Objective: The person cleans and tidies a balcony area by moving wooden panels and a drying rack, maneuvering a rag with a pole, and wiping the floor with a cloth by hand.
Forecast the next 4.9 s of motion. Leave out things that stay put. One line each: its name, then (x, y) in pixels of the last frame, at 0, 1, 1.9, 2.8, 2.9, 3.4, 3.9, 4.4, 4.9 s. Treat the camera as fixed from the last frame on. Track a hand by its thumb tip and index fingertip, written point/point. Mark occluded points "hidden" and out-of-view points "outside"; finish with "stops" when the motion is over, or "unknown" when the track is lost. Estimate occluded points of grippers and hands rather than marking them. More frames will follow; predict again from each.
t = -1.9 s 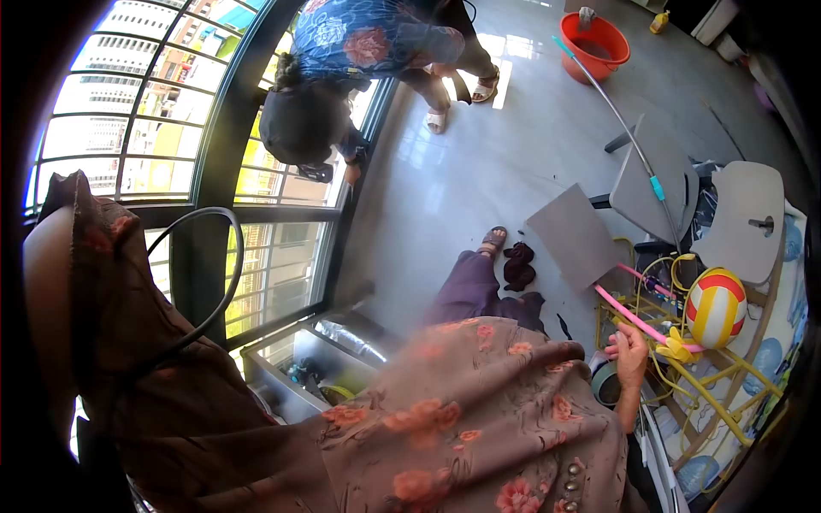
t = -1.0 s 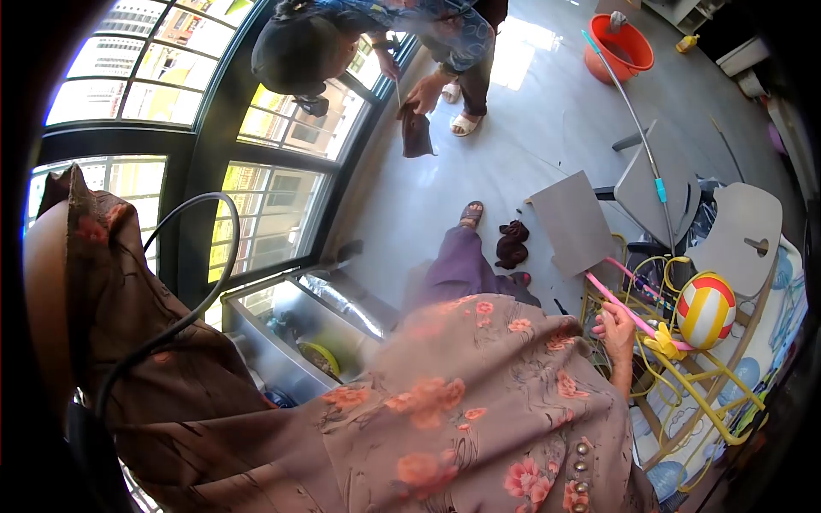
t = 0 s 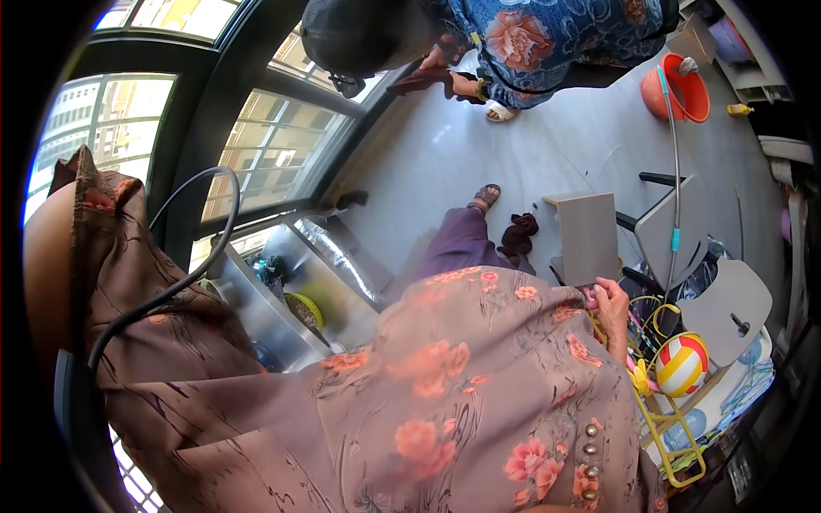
right hand: (598, 288)/(597, 281) (598, 302)/(597, 296) (595, 305)/(595, 296) (593, 305)/(593, 299) (594, 306)/(594, 300) (585, 349)/(588, 346) (598, 434)/(598, 431) (578, 406)/(574, 403) (586, 391)/(585, 386)

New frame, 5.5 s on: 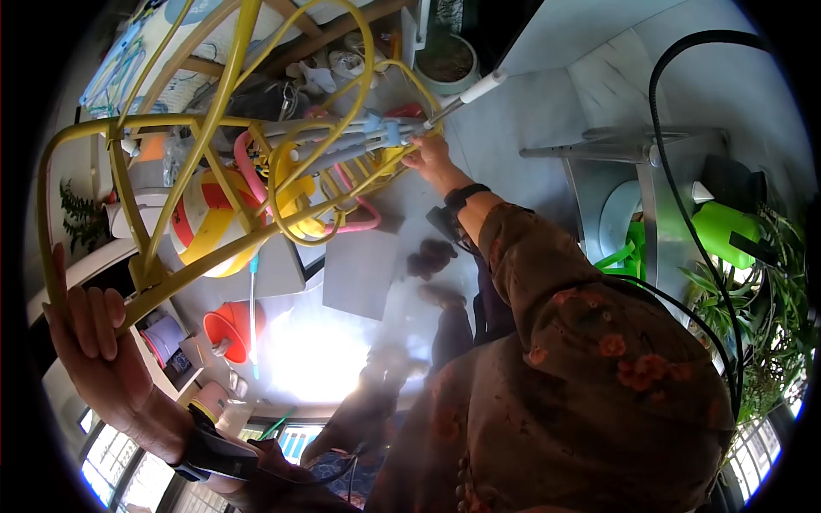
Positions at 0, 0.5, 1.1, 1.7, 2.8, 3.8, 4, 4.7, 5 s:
yellow metal rack with volleyball and pink hoop: (276, 173) (271, 182) (255, 189) (261, 194) (223, 221) (437, 82) (530, 9) outside (609, 34)
right hand: (410, 136)/(414, 134) (447, 142)/(446, 140) (476, 122)/(469, 126) (472, 130)/(474, 133) outside unknown

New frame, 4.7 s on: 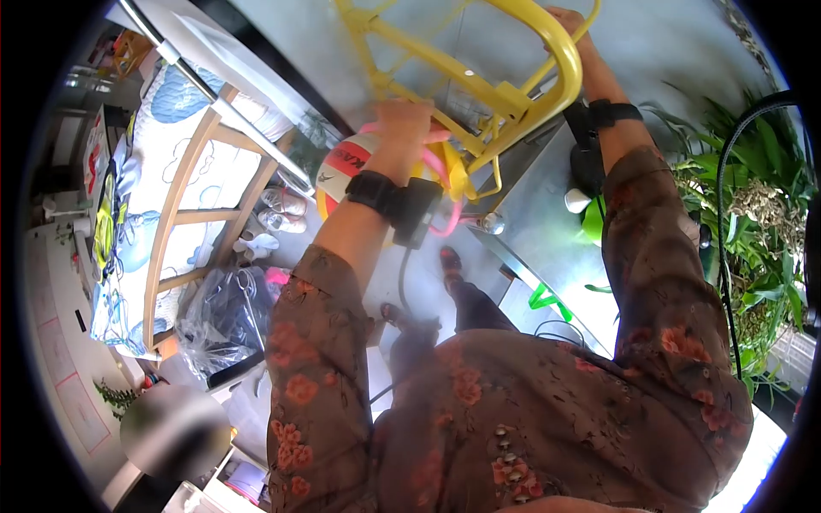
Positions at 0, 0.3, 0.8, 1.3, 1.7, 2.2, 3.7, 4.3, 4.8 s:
yellow metal rack with volleyball and pink hoop: (455, 115) (456, 144) (449, 167) (420, 178) (409, 164) (413, 155) (391, 190) stops
left hand: (432, 104)/(430, 106) (430, 112)/(431, 115) (282, 203)/(295, 193) (250, 329)/(261, 324) (251, 356)/(260, 352) (265, 369)/(272, 366) (280, 415)/(287, 412) (331, 400)/(335, 396) (361, 416)/(368, 410)
right hand: (534, 8)/(539, 25) (541, 23)/(539, 30) (594, 59)/(585, 53) (542, 81)/(568, 70) (547, 72)/(560, 63) (572, 32)/(596, 33) (206, 307)/(205, 300) (214, 363)/(209, 358) (204, 396)/(200, 385)

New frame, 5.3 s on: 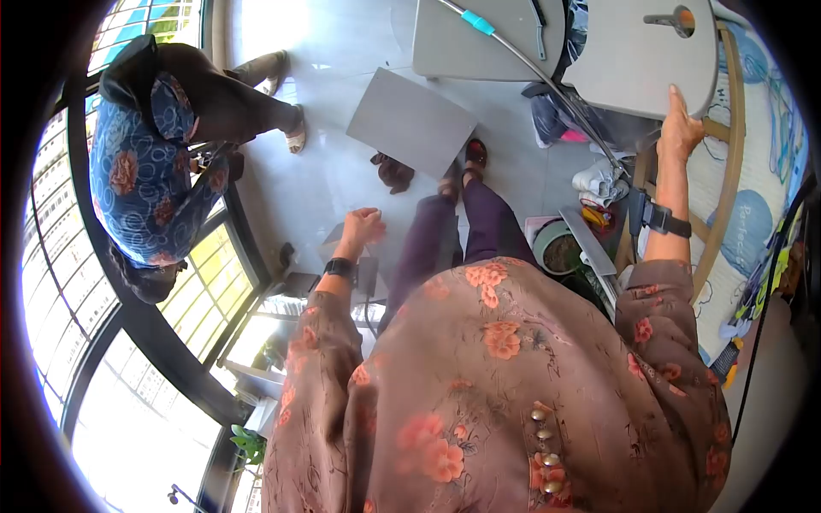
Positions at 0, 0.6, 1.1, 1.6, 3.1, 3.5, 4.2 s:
grey wooden panel stand: (412, 122) (412, 122) (405, 128) (383, 166) (405, 280) (418, 280) (421, 292)
left hand: (378, 212)/(377, 211) (389, 189)/(392, 191) (399, 169)/(396, 171) (382, 196)/(387, 202) (416, 313)/(419, 294) (432, 306)/(441, 293) (436, 318)/(446, 306)
right hand: (670, 85)/(675, 96) (480, 143)/(485, 135) (419, 112)/(430, 101) (378, 165)/(383, 160) (384, 279)/(383, 266) (395, 287)/(392, 276) (388, 272)/(380, 263)

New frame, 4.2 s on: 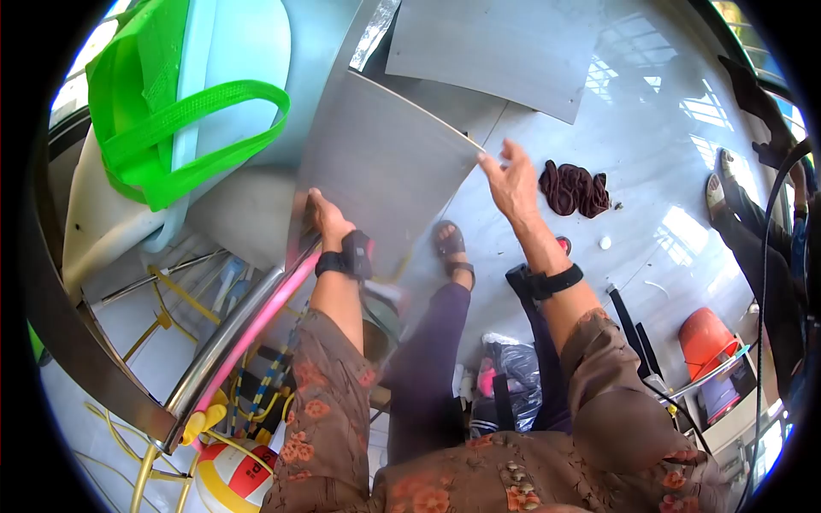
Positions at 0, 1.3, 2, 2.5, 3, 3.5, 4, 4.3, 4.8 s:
grey wooden panel stand: (382, 173) (364, 143) (356, 129) (329, 114) (336, 109) stops
grey wooden panel stand: (494, 54) (494, 54) (494, 54) (494, 54) (510, 78) (497, 101) (412, 134) (400, 136) (397, 133)
left hand: (309, 187)/(324, 198) (291, 176)/(301, 190) (340, 208)/(335, 208) (316, 176)/(308, 173) (416, 85)/(395, 74) (428, 150)/(418, 160) (404, 218)/(401, 226) stops
right hand: (485, 159)/(506, 143) (576, 123)/(578, 124) (383, 140)/(388, 117) (342, 120)/(343, 85) (583, 116)/(588, 118) (599, 89)/(597, 103) (459, 59)/(467, 64) (433, 61)/(434, 59) (525, 194)/(528, 176)

